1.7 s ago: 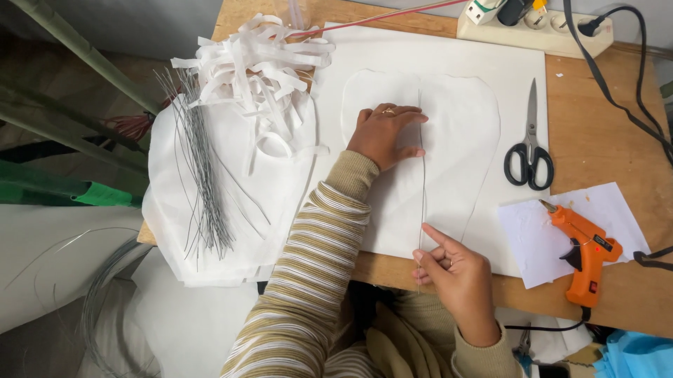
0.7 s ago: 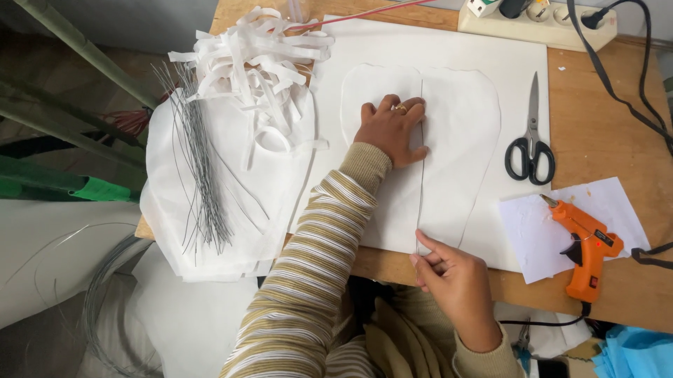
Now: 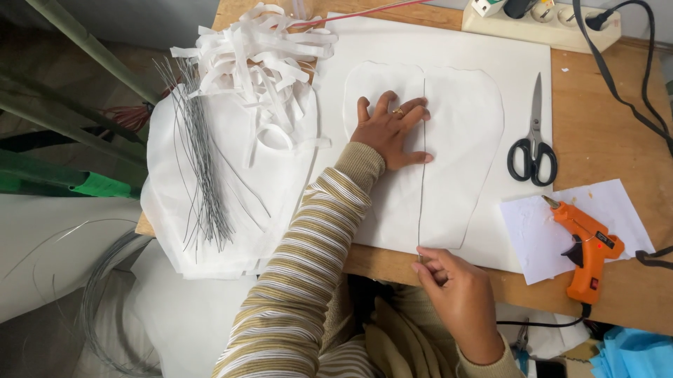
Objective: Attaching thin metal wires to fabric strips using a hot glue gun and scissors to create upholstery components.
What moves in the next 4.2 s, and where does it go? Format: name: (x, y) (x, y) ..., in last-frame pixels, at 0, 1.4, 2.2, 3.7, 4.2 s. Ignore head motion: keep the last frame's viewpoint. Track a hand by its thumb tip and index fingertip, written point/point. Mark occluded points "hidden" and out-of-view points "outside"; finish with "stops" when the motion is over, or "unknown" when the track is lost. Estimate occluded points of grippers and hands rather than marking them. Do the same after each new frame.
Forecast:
orange hot glue gun: (590, 236) (590, 236) (589, 236) (522, 87) (482, 71)
right hand: (416, 267)/(419, 251) (422, 254)/(429, 218) (583, 256)/(601, 268) (506, 104)/(497, 101) (475, 72)/(464, 94)

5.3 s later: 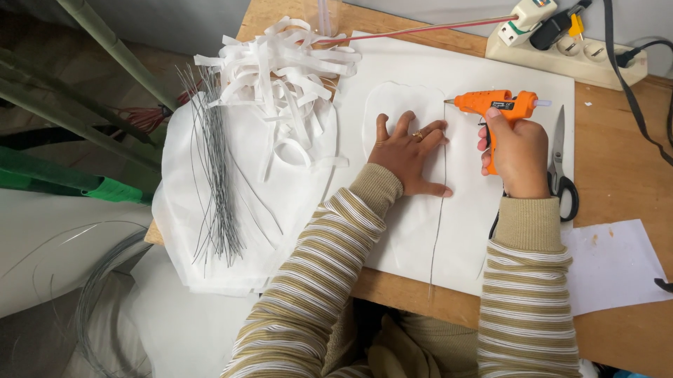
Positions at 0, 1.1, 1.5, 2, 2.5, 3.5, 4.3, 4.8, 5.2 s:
orange hot glue gun: (498, 108) (494, 109) (495, 110) (494, 112) (492, 111) (553, 142) (629, 280) (623, 281) (623, 281)
left hand: (447, 193)/(440, 148) (451, 199)/(441, 142) (450, 199)/(440, 143) (450, 198)/(441, 143) (450, 199)/(441, 143) (450, 198)/(441, 144) (451, 198)/(442, 144) (447, 196)/(442, 139) (427, 168)/(439, 144)
right hand: (490, 110)/(479, 134) (488, 112)/(476, 134) (489, 115)/(478, 136) (488, 118)/(480, 139) (484, 118)/(479, 143) (526, 159)/(526, 160) (610, 280)/(637, 331) (441, 206)/(434, 204) (332, 134)/(321, 137)

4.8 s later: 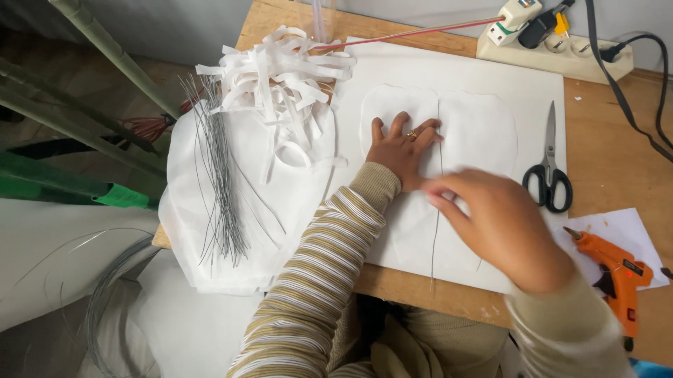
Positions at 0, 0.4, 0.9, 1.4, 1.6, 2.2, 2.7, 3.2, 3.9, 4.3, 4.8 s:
white fabric strip: hidden hidden (289, 125) (277, 80) (266, 60) (448, 238) (438, 176) (442, 168) stops
left hand: (444, 192)/(438, 137) (425, 166)/(436, 143) (436, 190)/(433, 148) (430, 170)/(438, 137) (429, 175)/(433, 134) (445, 192)/(435, 138) stops
right hand: (436, 199)/(430, 198) (331, 136)/(320, 139) (308, 130)/(304, 127) (298, 84)/(283, 70) (293, 74)/(302, 62) (467, 165)/(469, 142) (450, 112)/(451, 104) (445, 107)/(447, 97) (457, 108)/(443, 99) (446, 107)/(444, 106) (466, 107)/(446, 97)

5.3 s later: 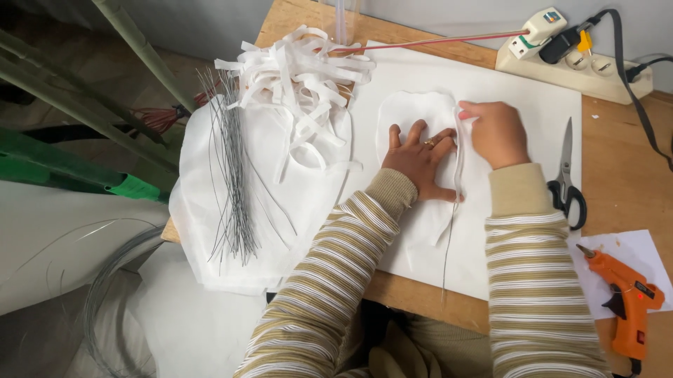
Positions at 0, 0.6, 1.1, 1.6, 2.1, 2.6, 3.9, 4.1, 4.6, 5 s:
right hand: (473, 120)/(464, 107) (474, 127)/(465, 92) (466, 121)/(461, 99) (488, 130)/(463, 112) (485, 134)/(459, 115) (489, 121)/(463, 108) (481, 123)/(473, 101) (476, 123)/(470, 98) (469, 129)/(461, 110) (512, 191)/(497, 168)

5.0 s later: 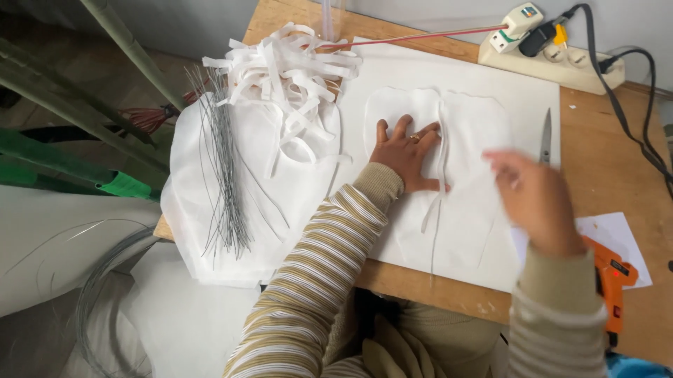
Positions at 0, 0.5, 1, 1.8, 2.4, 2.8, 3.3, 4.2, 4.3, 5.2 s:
orange hot glue gun: (612, 269) (612, 269) (612, 269) (624, 279) (551, 153) (522, 137) (502, 128) (493, 123) stops
white fabric strip: (443, 165) (443, 165) (449, 165) (427, 96) (424, 93) (419, 91) (416, 90) stops
left hand: (446, 193)/(432, 143) (433, 170)/(430, 136) (443, 165)/(446, 168) (425, 85)/(428, 87) (413, 82)/(418, 84) (414, 82)/(419, 83) (416, 82)/(420, 81) stops
right hand: (497, 178)/(482, 157) (453, 251)/(455, 228) (593, 301)/(610, 306) (602, 314)/(592, 299) (521, 195)/(514, 165) (509, 160)/(497, 154) (490, 144)/(483, 149) (482, 141)/(478, 146) (482, 141)/(477, 146) (482, 143)/(476, 151)

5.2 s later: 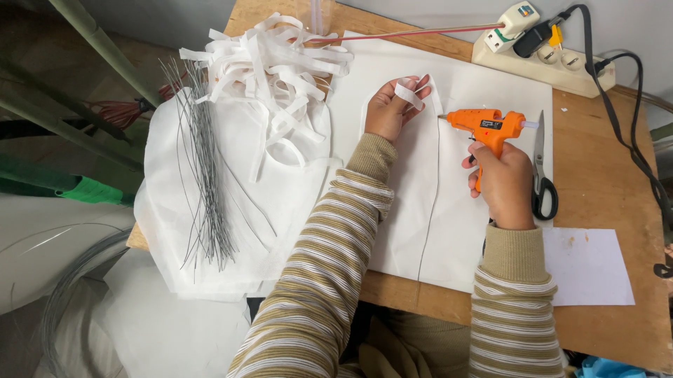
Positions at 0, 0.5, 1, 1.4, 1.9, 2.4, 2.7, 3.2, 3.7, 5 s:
right hand: (477, 146)/(470, 153) (476, 146)/(469, 154) (476, 147)/(469, 156) (476, 147)/(469, 159) (475, 146)/(469, 164) (476, 150)/(471, 170) stops

